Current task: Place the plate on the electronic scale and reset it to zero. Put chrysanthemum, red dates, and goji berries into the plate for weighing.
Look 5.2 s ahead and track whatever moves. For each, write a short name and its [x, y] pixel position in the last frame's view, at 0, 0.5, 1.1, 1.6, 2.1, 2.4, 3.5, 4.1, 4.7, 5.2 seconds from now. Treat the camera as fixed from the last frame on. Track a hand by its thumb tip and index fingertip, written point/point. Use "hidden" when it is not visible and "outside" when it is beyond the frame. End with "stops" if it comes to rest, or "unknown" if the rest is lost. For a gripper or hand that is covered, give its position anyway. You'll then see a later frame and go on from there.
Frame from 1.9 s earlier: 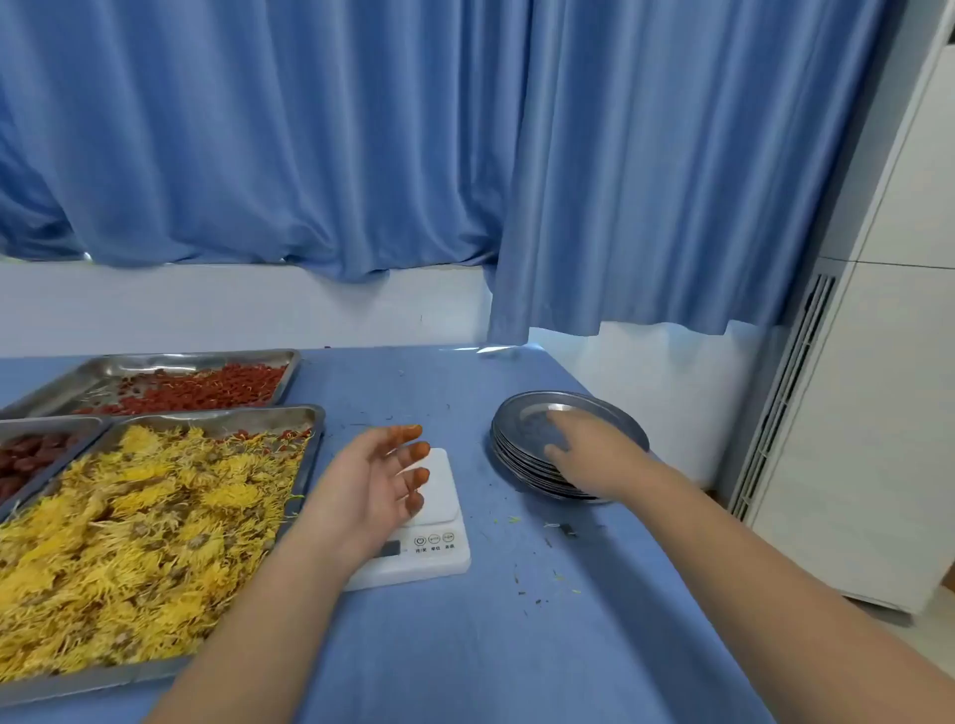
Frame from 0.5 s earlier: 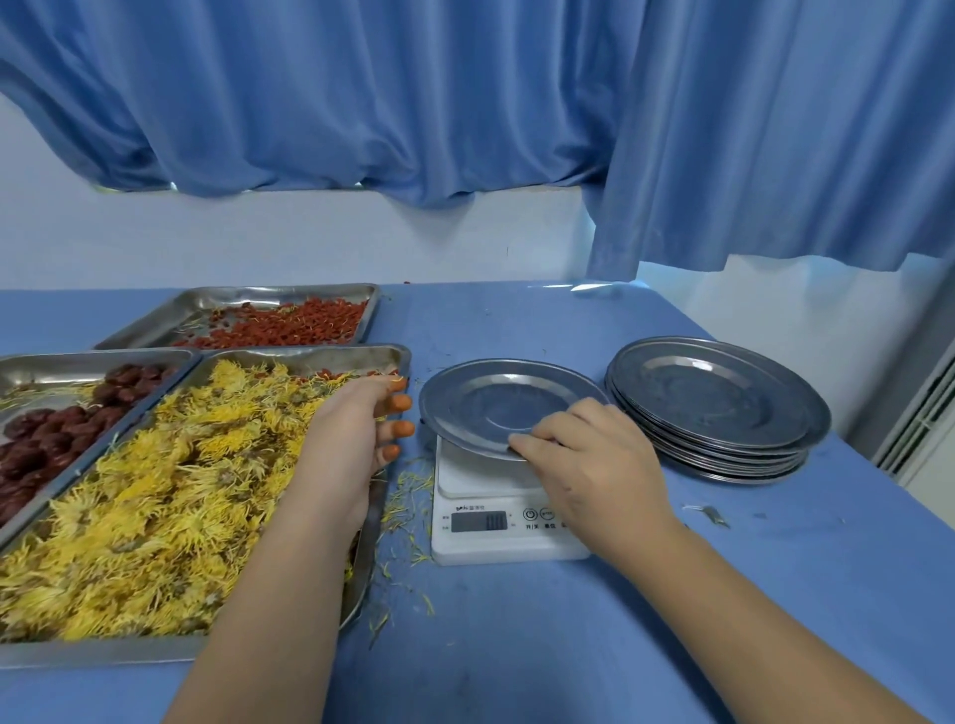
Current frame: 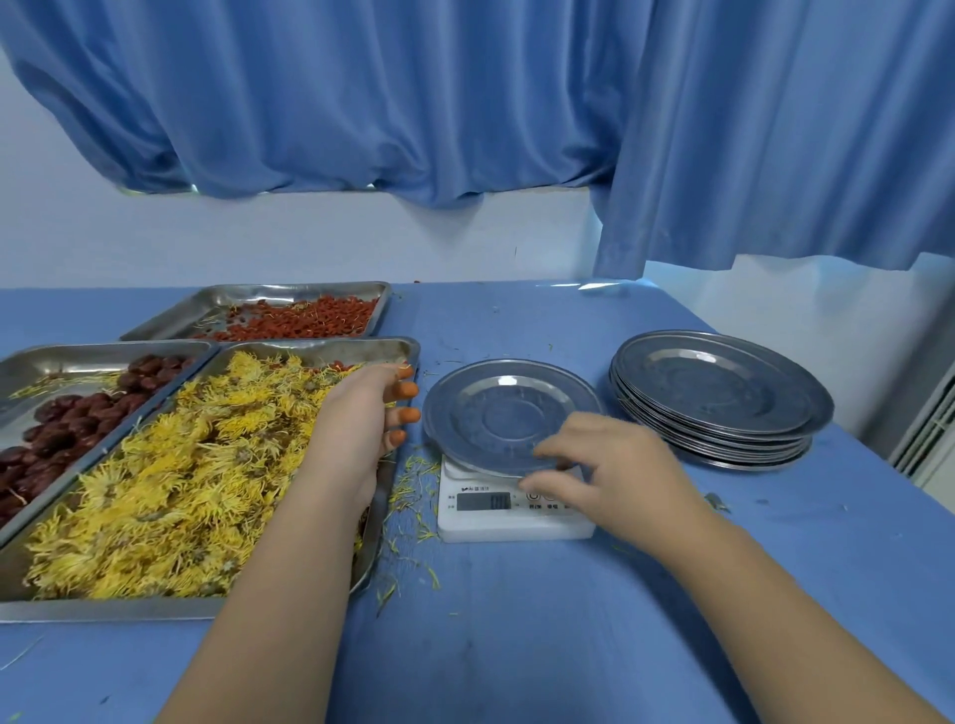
yellow dried chrysanthemum: hidden hidden hidden hidden hidden hidden [250, 344] [502, 376] [495, 423] [495, 423]
left hand: [398, 369]/[411, 368] [403, 370]/[417, 368] [404, 371]/[417, 367] [407, 372]/[423, 371] [417, 375]/[434, 379] [406, 375]/[420, 368] [252, 300]/[269, 312] [520, 379]/[524, 369] [362, 387]/[381, 385] [48, 439]/[84, 429]
right hand: [518, 482]/[536, 468] [572, 503]/[577, 494] [551, 515]/[568, 500] [551, 471]/[612, 501] [525, 425]/[584, 447] [523, 452]/[578, 469] [518, 440]/[579, 462] [542, 418]/[598, 446] [470, 438]/[531, 468] [368, 480]/[354, 475]

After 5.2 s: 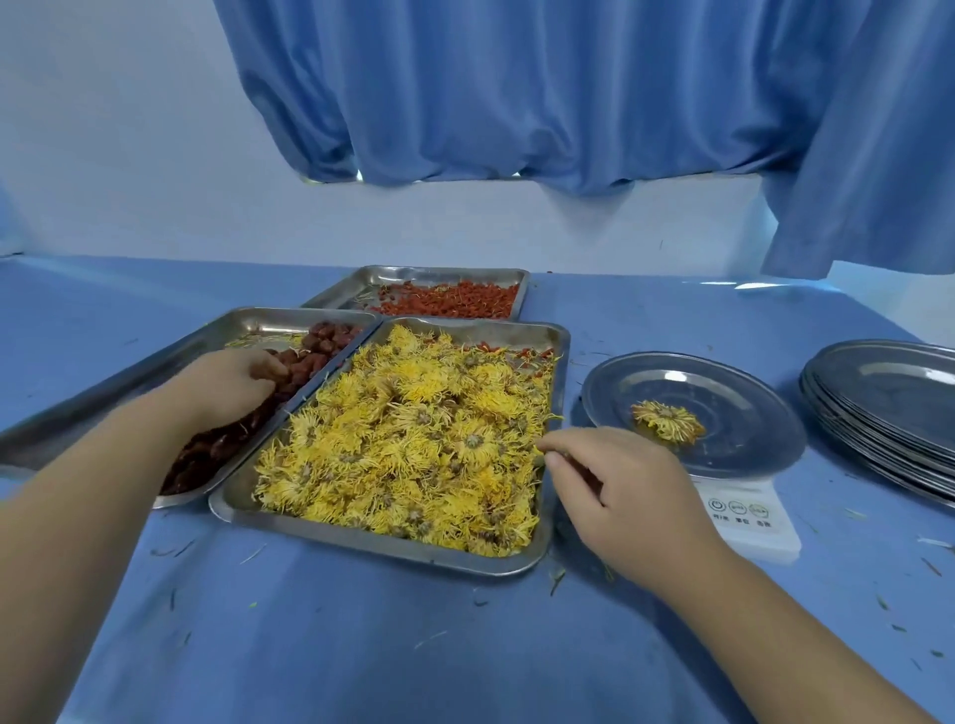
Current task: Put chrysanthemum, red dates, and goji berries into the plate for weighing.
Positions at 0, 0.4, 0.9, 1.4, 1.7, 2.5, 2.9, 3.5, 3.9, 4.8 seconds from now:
dried red date: hidden hidden [296, 356] [580, 359] [627, 368] [627, 392] stops
left hand: [264, 383]/[286, 378] [251, 402]/[286, 387] [298, 353]/[311, 346] [576, 366]/[601, 353] [630, 378]/[642, 359] [460, 266]/[469, 267] [483, 287]/[487, 287] [484, 316]/[502, 326] [475, 308]/[487, 315] [622, 310]/[629, 307]
right hand: [554, 456]/[534, 450] [562, 457]/[549, 469] [598, 434]/[584, 449] [773, 365]/[740, 387] [778, 358]/[750, 379] [675, 279]/[665, 294] [671, 288]/[666, 302] [691, 290]/[680, 299] [700, 283]/[691, 295] [743, 252]/[732, 269]

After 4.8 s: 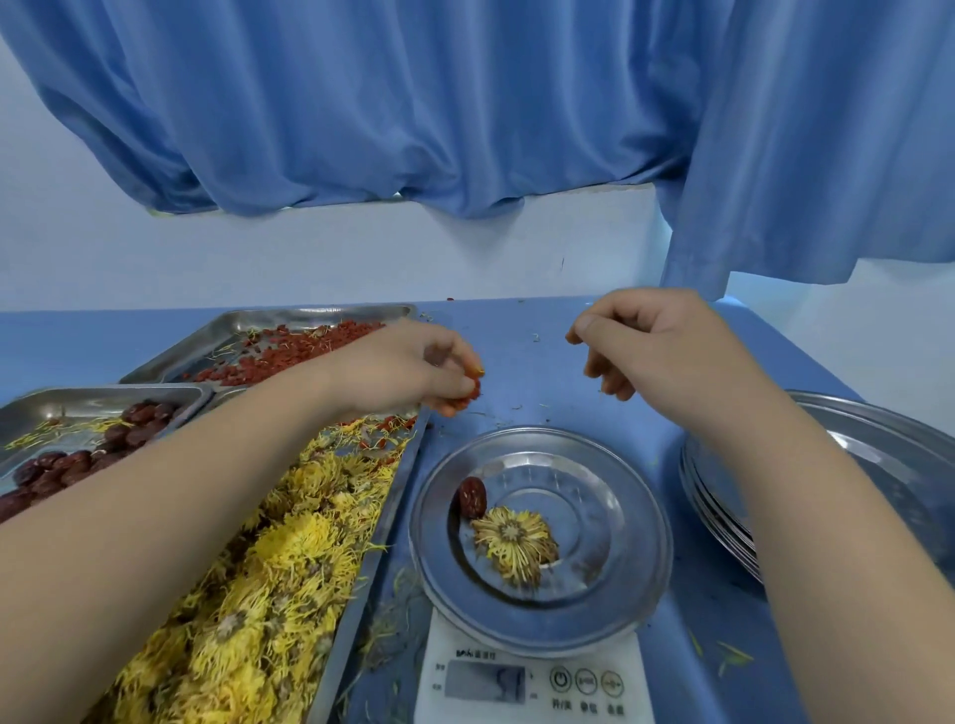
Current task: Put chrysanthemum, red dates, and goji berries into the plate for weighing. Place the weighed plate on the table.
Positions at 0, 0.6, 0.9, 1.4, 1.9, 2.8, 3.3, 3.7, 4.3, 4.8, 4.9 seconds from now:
round metal plate: [540, 534] [540, 534] [540, 534] [540, 534] [540, 534] [540, 534] [538, 523] [529, 417] [478, 347] [463, 319] [461, 315]
yellow dried chrysanthemum: [513, 540] [513, 540] [513, 540] [513, 540] [513, 540] [513, 540] [517, 538] [500, 426] [458, 355] [445, 328] [444, 322]
dried red date: [472, 497] [472, 497] [472, 497] [472, 497] [472, 497] [472, 497] [473, 495] [474, 388] [456, 342] [454, 313] [451, 309]
pinch of red goji berries: [466, 396] [535, 480] [532, 491] [532, 491] [532, 491] [532, 491] [531, 491] [527, 396] [488, 346] [477, 318] [474, 314]
left hand: [467, 385]/[475, 381] [541, 457]/[555, 438] [546, 439]/[543, 457] [530, 452]/[551, 434] [526, 434]/[541, 430] [406, 427]/[430, 423] [357, 415]/[380, 413] [283, 303]/[316, 311] [198, 303]/[242, 300] [209, 314]/[259, 309] [214, 314]/[265, 309]
right hand: [582, 322]/[569, 346] [600, 337]/[589, 365] [636, 478]/[640, 510] [639, 532]/[639, 553] [644, 528]/[640, 548] [642, 524]/[673, 557] [656, 530]/[680, 541] [621, 442]/[645, 450] [507, 359]/[508, 351] [463, 334]/[471, 323] [462, 331]/[469, 318]

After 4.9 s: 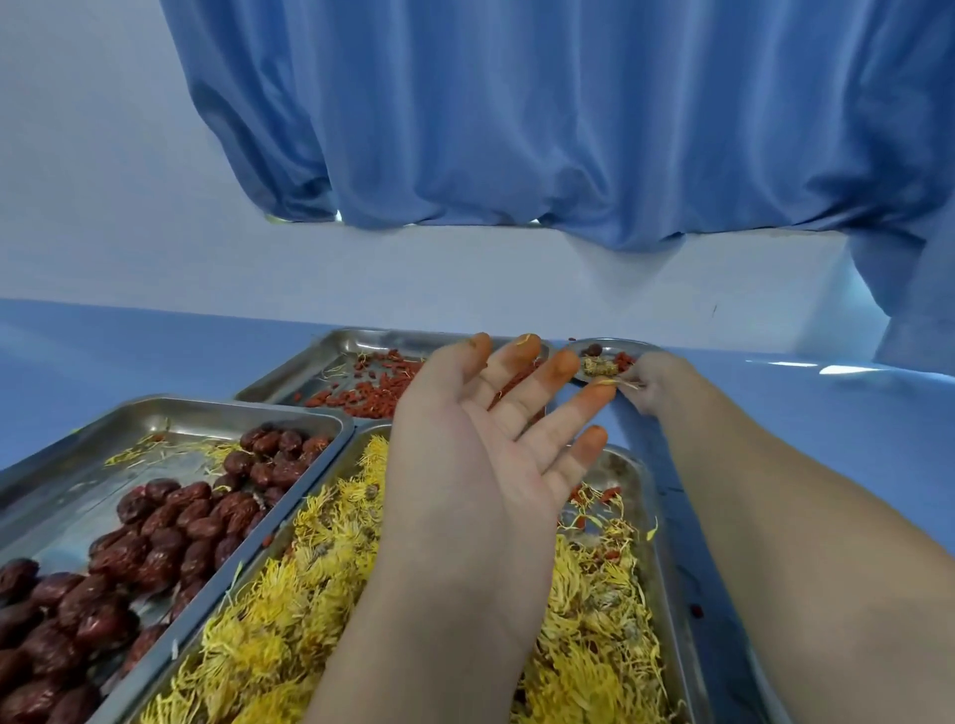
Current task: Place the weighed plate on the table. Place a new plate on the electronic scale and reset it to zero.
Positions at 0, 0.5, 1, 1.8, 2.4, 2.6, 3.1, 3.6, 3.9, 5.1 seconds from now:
left hand: [489, 332]/[553, 332] [566, 337]/[617, 331] [821, 427]/[872, 416] [914, 620]/outside [803, 633]/[867, 631] [789, 631]/[851, 623] [713, 617]/[773, 624] [732, 631]/[793, 639] [731, 627]/[798, 638] [768, 640]/[833, 655]
right hand: [625, 379]/[625, 364] [667, 353]/[667, 354] outside outside outside outside outside outside outside outside

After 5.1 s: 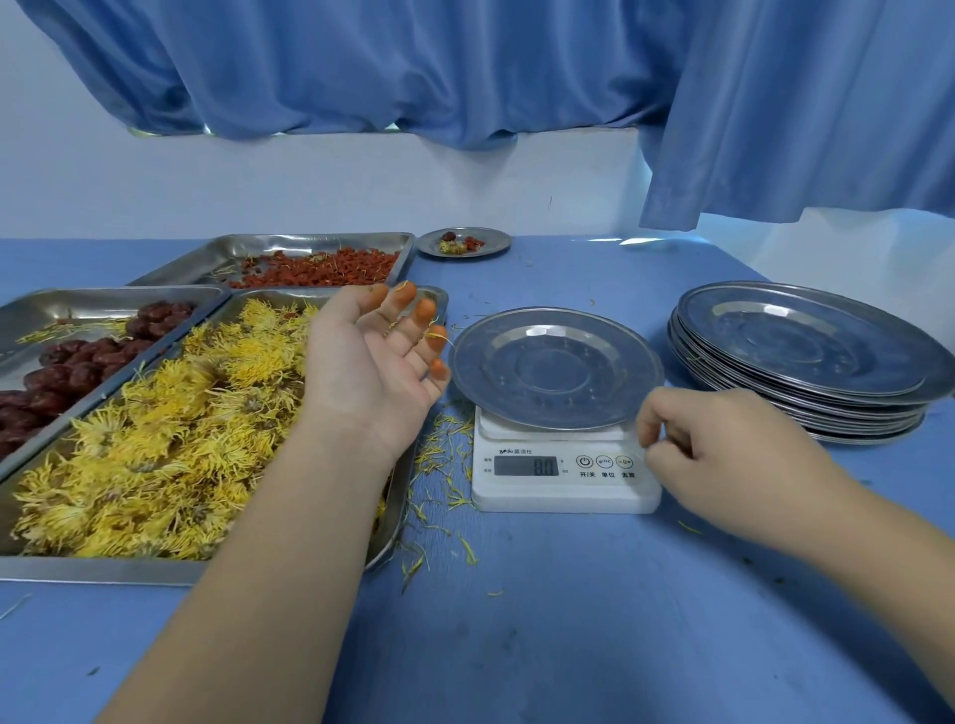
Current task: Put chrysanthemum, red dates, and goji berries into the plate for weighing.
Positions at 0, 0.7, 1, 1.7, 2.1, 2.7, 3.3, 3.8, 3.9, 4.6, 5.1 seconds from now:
yellow dried chrysanthemum: hidden hidden hidden [335, 350] [346, 342] [351, 345] [577, 361] [570, 368] stops
left hand: [395, 295]/[420, 295] [437, 299]/[446, 287] [338, 337]/[362, 322] [333, 341]/[361, 336] [327, 328]/[363, 316] [380, 325]/[378, 331] [585, 331]/[578, 325] [463, 279]/[479, 295] [394, 279]/[412, 293] [26, 388]/[84, 370] [54, 388]/[66, 371]
right hand: [657, 446]/[653, 455] [620, 425]/[605, 446] [596, 435]/[587, 457] [599, 430]/[585, 453] [601, 427]/[584, 452] [606, 423]/[585, 446] [661, 376]/[627, 395] [597, 411]/[569, 428] [547, 398]/[512, 407] [401, 440]/[380, 441] [411, 437]/[386, 447]

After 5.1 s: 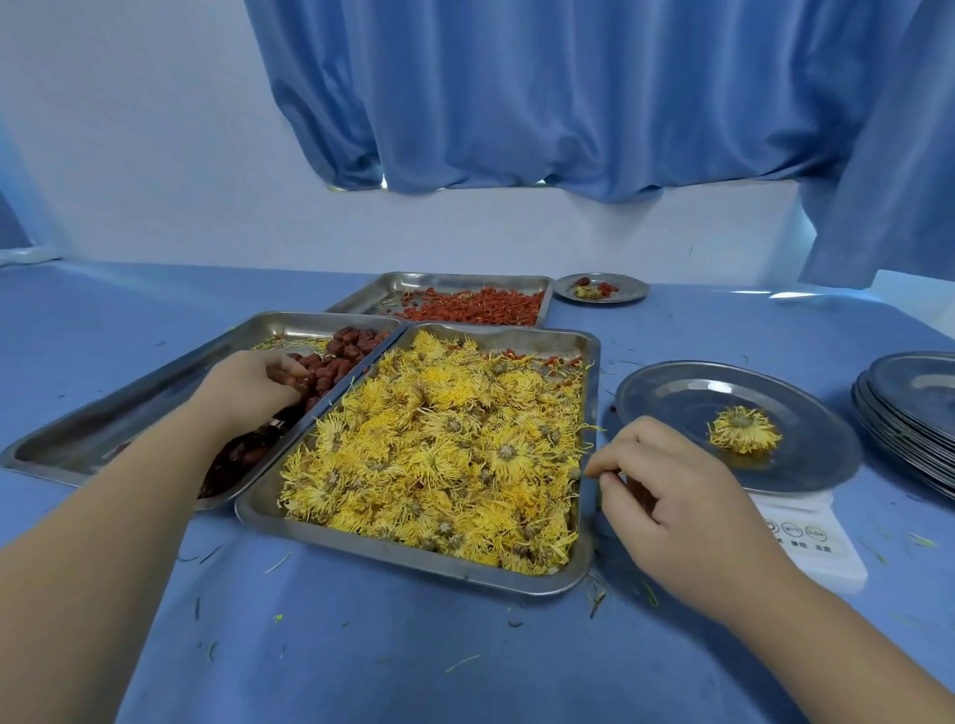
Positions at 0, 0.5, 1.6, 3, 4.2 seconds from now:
dried red date: [295, 382] [427, 334] [690, 400] stops
left hand: [296, 392]/[305, 380] [420, 331]/[428, 325] [604, 325]/[612, 321] [512, 319]/[526, 330] [697, 335]/[711, 328]
right hand: [604, 475]/[583, 480] [669, 440]/[651, 447] [709, 318]/[693, 320] [680, 308]/[675, 326] [770, 236]/[758, 252]

